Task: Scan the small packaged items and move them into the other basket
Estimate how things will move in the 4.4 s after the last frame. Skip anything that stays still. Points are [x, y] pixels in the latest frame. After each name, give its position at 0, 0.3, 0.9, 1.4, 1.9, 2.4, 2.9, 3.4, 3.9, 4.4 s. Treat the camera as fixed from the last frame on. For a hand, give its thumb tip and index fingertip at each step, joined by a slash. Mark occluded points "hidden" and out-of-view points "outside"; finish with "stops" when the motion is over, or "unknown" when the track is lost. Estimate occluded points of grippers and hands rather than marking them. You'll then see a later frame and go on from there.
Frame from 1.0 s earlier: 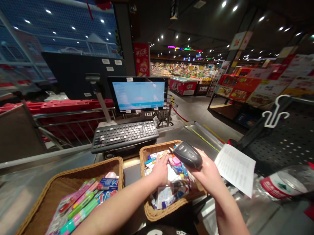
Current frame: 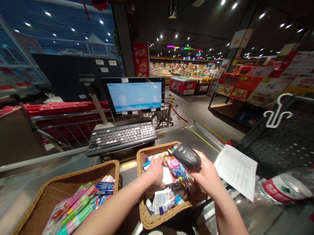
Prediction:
black handheld barcode scanner: [187, 157] [182, 158] [164, 155] [137, 160] [123, 165] [102, 177] [87, 188] [80, 193] [95, 188] [167, 172]
flat white box with red edge: [166, 176] [160, 168] [136, 149] [113, 148] [101, 153] [81, 168] [65, 194] [62, 211] [62, 207] [63, 203]
left hand: [165, 189]/[164, 167] [156, 182]/[158, 161] [128, 160]/[128, 142] [104, 160]/[102, 141] [89, 166]/[87, 146] [67, 184]/[66, 162] [55, 212]/[52, 192] [50, 229]/[51, 212] [67, 201]/[68, 190] [135, 191]/[142, 180]
right hand: [187, 166]/[184, 153] [181, 166]/[180, 153] [161, 165]/[162, 152] [137, 171]/[134, 158] [121, 177]/[120, 160] [101, 190]/[99, 176] [86, 202]/[85, 192] [78, 207]/[78, 196] [93, 203]/[92, 184] [162, 184]/[168, 165]

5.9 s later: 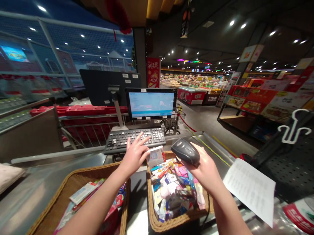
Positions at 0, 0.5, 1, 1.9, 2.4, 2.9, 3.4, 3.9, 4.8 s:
black handheld barcode scanner: [185, 151] [151, 146] [132, 152] [117, 168] [115, 170] [122, 172] [185, 155] [203, 156] [196, 152]
flat white box with red edge: [156, 157] [131, 148] [111, 150] [93, 175] [96, 196] [99, 199] stops
slim blue candy pack: hidden hidden hidden hidden hidden hidden [182, 176] [190, 174] [174, 161]
left hand: [149, 151]/[148, 155] [122, 145]/[123, 150] [103, 148]/[105, 152] [84, 172]/[85, 177] [89, 187]/[90, 193] [100, 182]/[103, 179] [155, 175]/[156, 169] [186, 181]/[187, 181] [166, 164]/[168, 164]
right hand: [184, 160]/[184, 149] [151, 156]/[149, 146] [133, 161]/[131, 153] [117, 178]/[116, 169] [116, 180]/[115, 171] [123, 183]/[122, 174] [181, 165]/[184, 153] [202, 163]/[202, 153] [196, 160]/[196, 150]

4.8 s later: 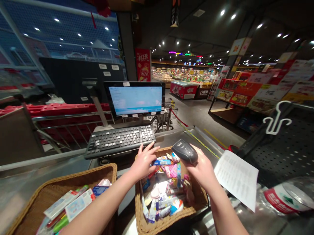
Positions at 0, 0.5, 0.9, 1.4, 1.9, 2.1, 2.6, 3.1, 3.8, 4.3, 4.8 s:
black handheld barcode scanner: [185, 151] [161, 151] [135, 158] [117, 165] [109, 171] [107, 174] [96, 182] [89, 185] [103, 186] [169, 172] [183, 166]
slim blue candy pack: [161, 163] [132, 148] [105, 146] [89, 150] [83, 156] [81, 160] [75, 180] [79, 190] [86, 190] stops
left hand: [154, 165]/[156, 165] [125, 152]/[128, 150] [99, 151]/[102, 148] [80, 155]/[85, 152] [71, 164]/[76, 160] [66, 169]/[72, 165] [56, 192]/[63, 188] [63, 202]/[65, 201] [77, 196]/[81, 187] [139, 192]/[140, 181] [162, 194]/[165, 193]
right hand: [184, 160]/[184, 149] [159, 162]/[160, 151] [135, 169]/[132, 155] [117, 179]/[114, 162] [108, 184]/[106, 170] [107, 187]/[104, 171] [94, 196]/[94, 180] [91, 199]/[86, 189] [101, 201]/[100, 183] [164, 184]/[169, 166] [182, 177]/[183, 161]

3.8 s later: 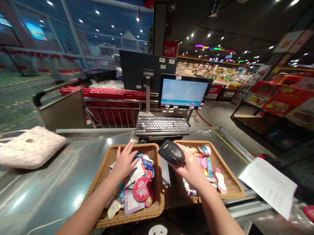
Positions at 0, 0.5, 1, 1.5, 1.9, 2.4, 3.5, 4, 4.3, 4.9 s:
black handheld barcode scanner: [172, 153] [225, 155] [235, 155] [232, 151] [223, 147] [202, 138] [172, 147] [167, 151] [161, 157] [153, 168]
small pink and yellow candy packet: hidden hidden hidden [198, 171] [191, 149] [171, 130] [144, 133] [137, 149] [127, 164] [120, 195]
left hand: [138, 158]/[138, 153] [184, 168]/[184, 160] [196, 176]/[198, 176] [190, 170]/[190, 172] [186, 146]/[184, 148] [164, 129]/[162, 135] [136, 133]/[136, 138] [130, 148]/[129, 154] [125, 162]/[125, 166] [118, 193]/[118, 197]
right hand: [172, 162]/[170, 151] [222, 163]/[223, 151] [235, 162]/[234, 151] [233, 158]/[230, 147] [223, 154]/[220, 145] [201, 147]/[199, 136] [176, 157]/[170, 147] [170, 160]/[166, 152] [164, 167]/[160, 160] [158, 177]/[151, 170]

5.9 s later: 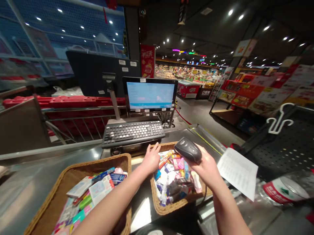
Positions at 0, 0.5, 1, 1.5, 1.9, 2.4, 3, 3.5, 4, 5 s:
black handheld barcode scanner: [188, 149] [191, 144] [194, 143] [187, 144] [173, 148] [157, 152] [148, 156] [135, 160] [117, 171] [114, 176]
orange striped candy stick: [166, 159] [171, 153] [175, 150] [161, 134] [143, 134] [125, 139] [113, 143] [97, 154] [72, 179] [69, 198]
left hand: [159, 159]/[160, 162] [167, 160]/[170, 160] [167, 152]/[168, 154] [150, 141]/[150, 145] [133, 143]/[133, 147] [115, 148]/[116, 152] [102, 153]/[103, 158] [83, 166]/[85, 172] [53, 199]/[57, 203] [66, 204]/[66, 200]
right hand: [187, 158]/[187, 146] [192, 151]/[190, 142] [195, 149]/[194, 139] [186, 152]/[186, 141] [172, 157]/[170, 146] [157, 162]/[155, 152] [146, 166]/[145, 152] [134, 171]/[133, 155] [120, 181]/[114, 173] [117, 186]/[112, 179]

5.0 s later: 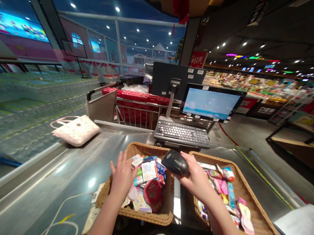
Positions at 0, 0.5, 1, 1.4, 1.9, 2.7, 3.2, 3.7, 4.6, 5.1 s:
black handheld barcode scanner: [175, 163] [237, 165] [261, 174] [258, 171] [256, 170] [268, 176] [250, 174] [231, 169] [197, 165] [177, 165]
orange striped candy stick: [135, 162] [131, 167] [131, 167] [131, 167] [131, 167] [131, 167] [131, 167] [131, 167] hidden hidden
white egg-shaped candy: hidden hidden hidden hidden hidden [214, 180] [209, 154] [194, 141] [161, 141] [145, 155]
left hand: [135, 166]/[134, 163] [187, 164]/[188, 159] [209, 186]/[210, 189] [200, 176]/[199, 176] [200, 180]/[199, 179] [208, 186]/[220, 176] [207, 158]/[212, 147] [191, 143]/[197, 134] [159, 144]/[163, 133] [141, 159]/[147, 147]
right hand: [177, 172]/[173, 164] [234, 173]/[234, 161] [259, 183]/[257, 170] [257, 180]/[254, 168] [255, 179]/[253, 167] [265, 185]/[263, 170] [251, 184]/[246, 169] [233, 180]/[227, 162] [199, 177]/[192, 162] [181, 176]/[175, 166]

